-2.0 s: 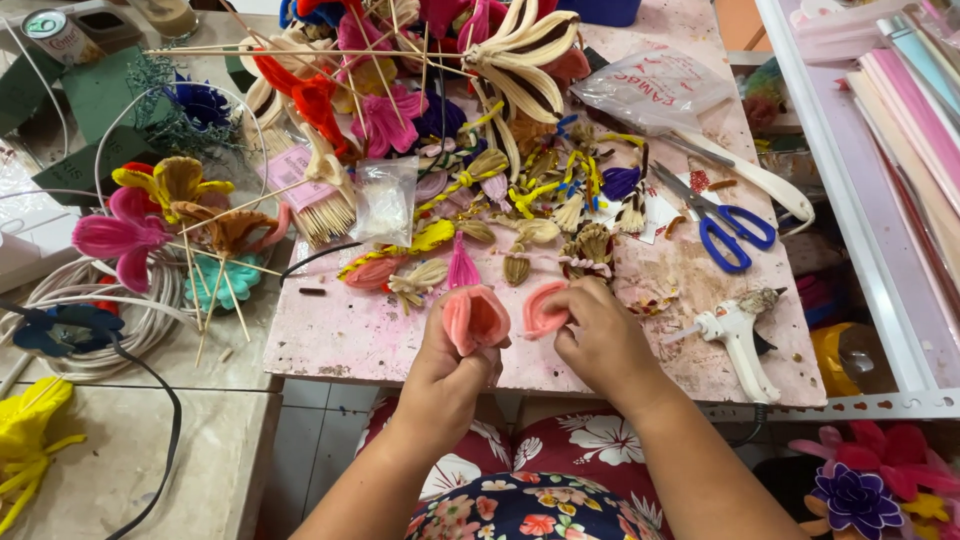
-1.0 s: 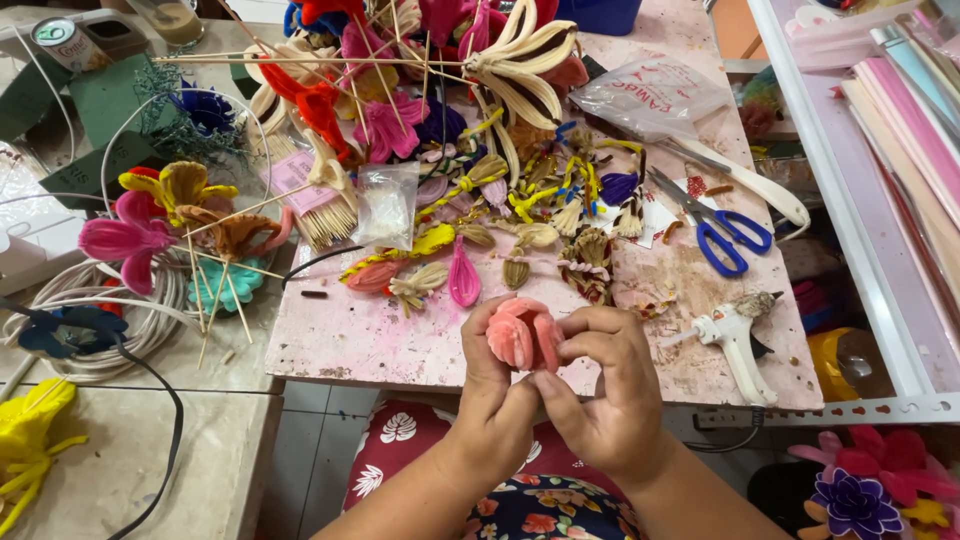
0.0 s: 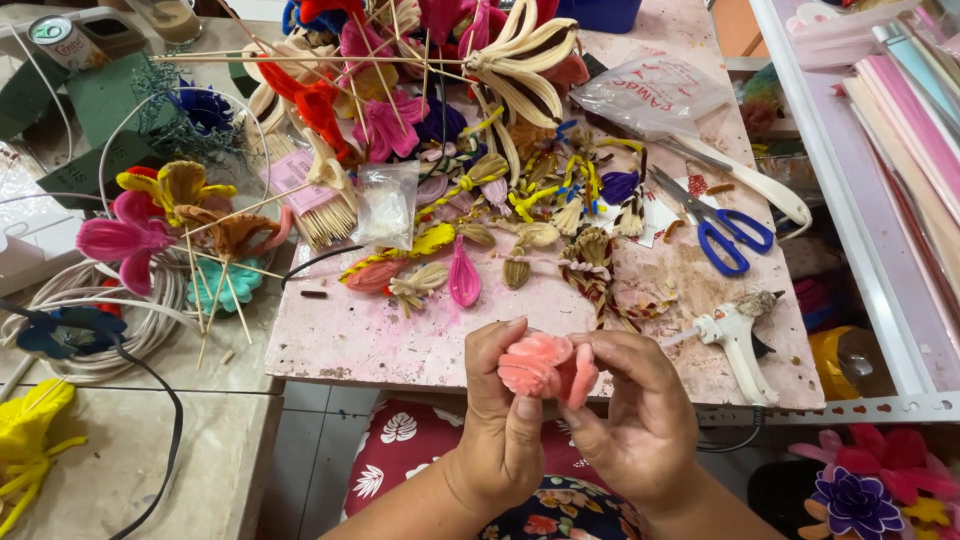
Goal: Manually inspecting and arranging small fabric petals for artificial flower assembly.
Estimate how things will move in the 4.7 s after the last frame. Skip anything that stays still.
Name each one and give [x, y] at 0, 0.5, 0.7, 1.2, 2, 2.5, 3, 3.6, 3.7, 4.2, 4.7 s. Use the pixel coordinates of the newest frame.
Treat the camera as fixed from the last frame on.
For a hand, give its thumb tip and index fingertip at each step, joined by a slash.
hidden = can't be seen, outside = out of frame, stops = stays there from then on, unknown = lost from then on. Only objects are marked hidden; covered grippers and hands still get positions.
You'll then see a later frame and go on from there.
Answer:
coral pink fabric petal: [523, 370] [514, 374] [534, 384] [577, 378] [555, 370] [569, 368] [565, 366] [539, 345] [538, 347] [494, 298] [507, 302]
coral pink fabric petal: [543, 353] [530, 351] [550, 362] [592, 354] [572, 354] hidden hidden [554, 329] hidden hidden hidden
coral pink fabric petal: [581, 375] [592, 390] [580, 389] [614, 369] [589, 369] [589, 360] [589, 354] [591, 335] [592, 330] [535, 275] [533, 275]
left hand: [524, 402]/[517, 327] [511, 402]/[508, 326] [528, 416]/[522, 330] [554, 401]/[588, 365] [550, 391]/[543, 319] [540, 389]/[557, 330] [551, 390]/[547, 323] [548, 382]/[526, 297] [538, 378]/[538, 305] [503, 331]/[501, 313] [488, 321]/[509, 321]
right hand: [574, 406]/[603, 348] [587, 417]/[613, 371] [575, 420]/[608, 368] [605, 401]/[632, 340] [591, 398]/[602, 347] [590, 393]/[609, 344] [593, 392]/[616, 349] [604, 367]/[617, 316] [604, 359]/[613, 309] [539, 293]/[554, 270] [541, 336]/[545, 299]

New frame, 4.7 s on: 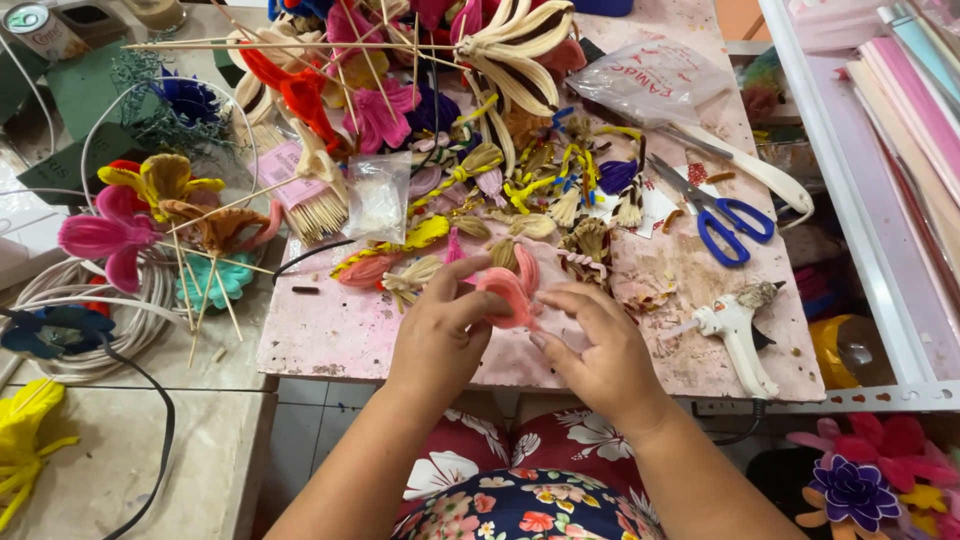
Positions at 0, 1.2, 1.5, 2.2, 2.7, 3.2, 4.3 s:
coral pink fabric petal: [502, 297] [520, 323] [445, 322] [548, 334] [525, 340] [472, 365] [469, 299]
left hand: [483, 317]/[504, 316] [535, 340]/[543, 336] [456, 325]/[465, 322] [523, 366]/[519, 339] [538, 376]/[536, 367] [491, 363]/[508, 360] [455, 318]/[448, 282]
right hand: [537, 332]/[541, 294] [537, 369]/[534, 406] [537, 389]/[541, 394] [545, 377]/[558, 370] [538, 381]/[550, 386] [513, 394]/[510, 405] [519, 352]/[519, 330]

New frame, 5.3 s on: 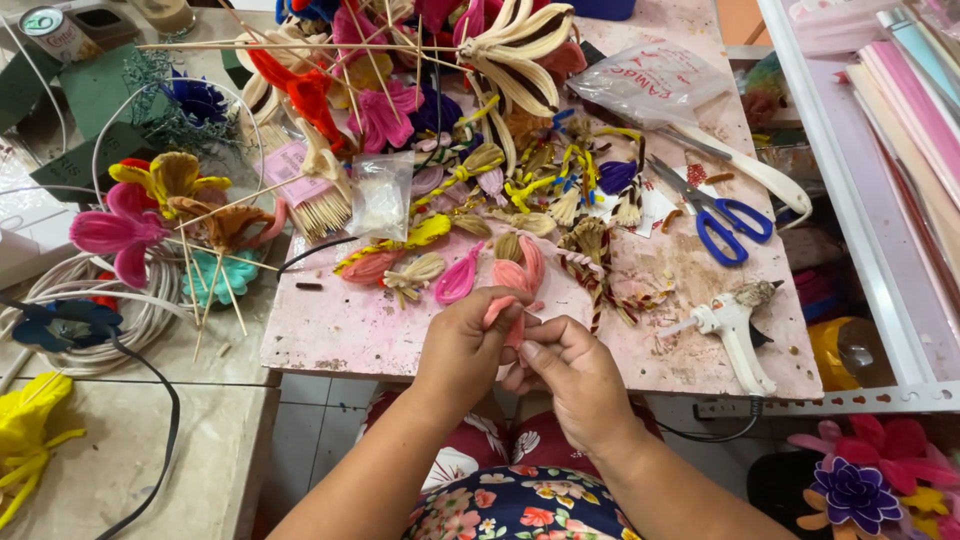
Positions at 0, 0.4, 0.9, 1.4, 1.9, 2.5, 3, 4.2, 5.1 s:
coral pink fabric petal: [506, 318] [500, 324] [458, 311] [490, 322] [505, 339] [519, 336] [518, 349] [513, 345] [538, 318]
left hand: [515, 309]/[532, 303] [503, 307]/[521, 308] [472, 306]/[477, 298] [508, 328]/[506, 329] [521, 346]/[512, 343] [517, 338]/[521, 339] [529, 345]/[543, 333] [526, 323]/[514, 349] [539, 367]/[550, 371]
right hand: [526, 345]/[521, 341] [515, 357]/[514, 351] [505, 348]/[507, 322] [510, 353]/[505, 358] [518, 377]/[508, 369] [530, 365]/[516, 346] [526, 359]/[499, 360] [535, 384]/[511, 370] [549, 364]/[531, 379]

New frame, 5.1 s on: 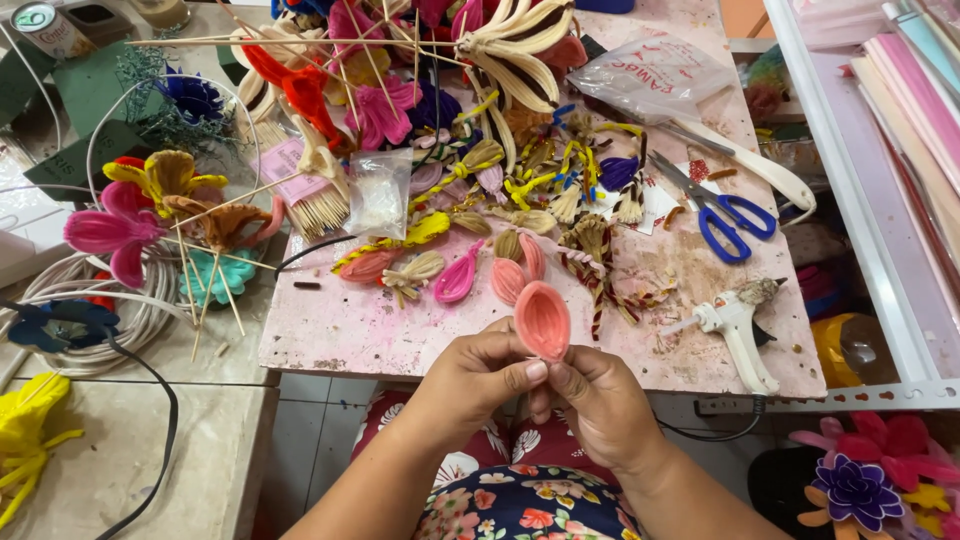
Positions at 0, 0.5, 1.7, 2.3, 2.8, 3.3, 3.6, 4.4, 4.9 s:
coral pink fabric petal: [542, 320] [552, 341] [549, 317] [447, 276] [471, 280] [491, 279] [482, 271] stops
coral pink fabric petal: [507, 279] [507, 279] [507, 279] [507, 279] [545, 272] [539, 275] [544, 277] [490, 314] [502, 316]
left hand: [543, 369]/[554, 373] [542, 382]/[545, 385] [538, 360]/[537, 350] [462, 313]/[461, 308] [490, 315]/[490, 308] [506, 312]/[504, 306] [493, 313]/[484, 287] [519, 307]/[518, 317] [526, 318]/[523, 327]
right hand: [552, 366]/[534, 380] [563, 353]/[556, 294] [613, 293]/[561, 271] [517, 313]/[526, 288] [554, 302]/[564, 281] [538, 312]/[545, 294] [549, 313]/[557, 297] [523, 350]/[516, 361] [531, 351]/[518, 350]

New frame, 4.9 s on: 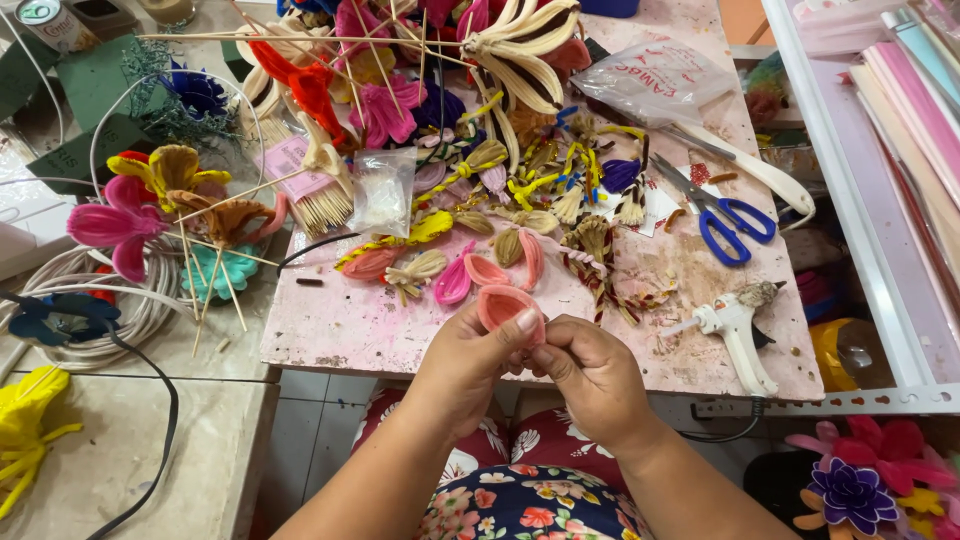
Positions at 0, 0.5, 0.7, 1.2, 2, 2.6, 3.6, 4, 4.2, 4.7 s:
coral pink fabric petal: [485, 272] [485, 272] [485, 272] [485, 272] [485, 272] [485, 272] [508, 267] [527, 283] [526, 289] [539, 323]
coral pink fabric petal: [510, 314] [525, 312] [528, 321] [541, 340] [525, 325] [548, 317] [578, 282] [580, 278] [579, 281] [580, 287]
left hand: [531, 317]/[528, 326] [552, 333]/[536, 325] [554, 342]/[536, 335] [548, 353]/[533, 359] [537, 336]/[523, 301] [511, 303]/[498, 272] [514, 308]/[509, 281] [545, 321]/[536, 306] [550, 327]/[540, 314] [553, 347]/[522, 346]
right hand: [535, 350]/[522, 349] [543, 357]/[532, 360] [542, 369]/[534, 374] [529, 377]/[520, 389] [532, 377]/[528, 359] [557, 337]/[551, 323] [578, 318]/[577, 300] [568, 319]/[573, 300] [570, 326]/[575, 307] [582, 349]/[621, 347]

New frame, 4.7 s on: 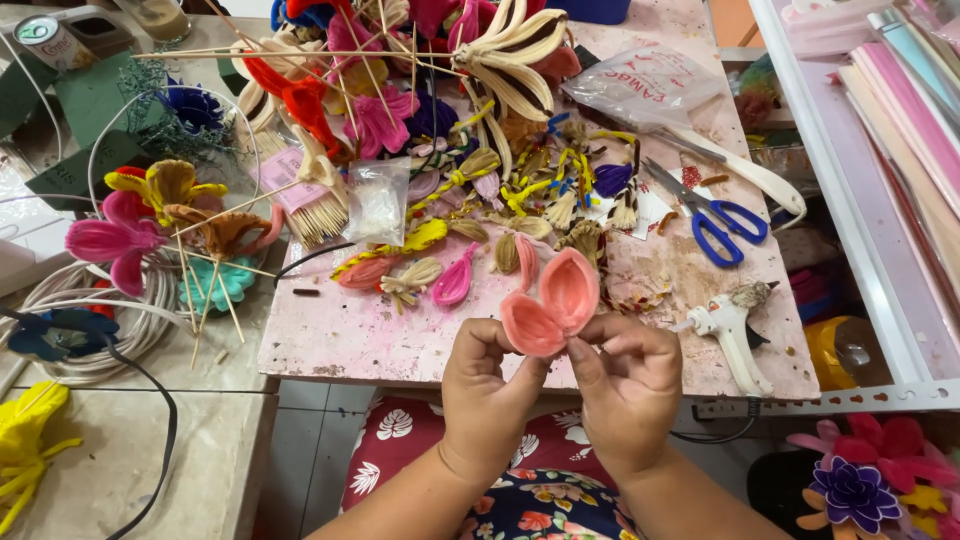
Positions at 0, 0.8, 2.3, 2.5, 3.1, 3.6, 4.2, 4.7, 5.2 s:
coral pink fabric petal: [531, 326] [533, 336] [532, 399] [533, 404] [465, 370] [434, 361] [483, 314] [499, 321] [447, 277]
coral pink fabric petal: [570, 289] [598, 337] [571, 349] [565, 350] [514, 328] [467, 308] [493, 268] [505, 273] [480, 258]
coral pink fabric petal: [526, 260] [526, 260] [526, 260] [526, 260] [526, 260] [526, 260] [572, 300] [571, 313] [601, 290]
left hand: [547, 350]/[515, 349] [555, 380]/[556, 359] [552, 393]/[541, 379] [547, 392]/[535, 379] [498, 379]/[491, 362] [473, 367]/[477, 343] [512, 315]/[501, 309] [513, 317]/[502, 317] [476, 293]/[484, 295]
right hand: [575, 351]/[613, 348] [580, 389]/[621, 393] [572, 390]/[579, 372] [567, 394]/[577, 374] [609, 331]/[604, 321] [515, 279]/[541, 257] [563, 304]/[574, 301] [558, 299]/[582, 311] [583, 292]/[599, 264]

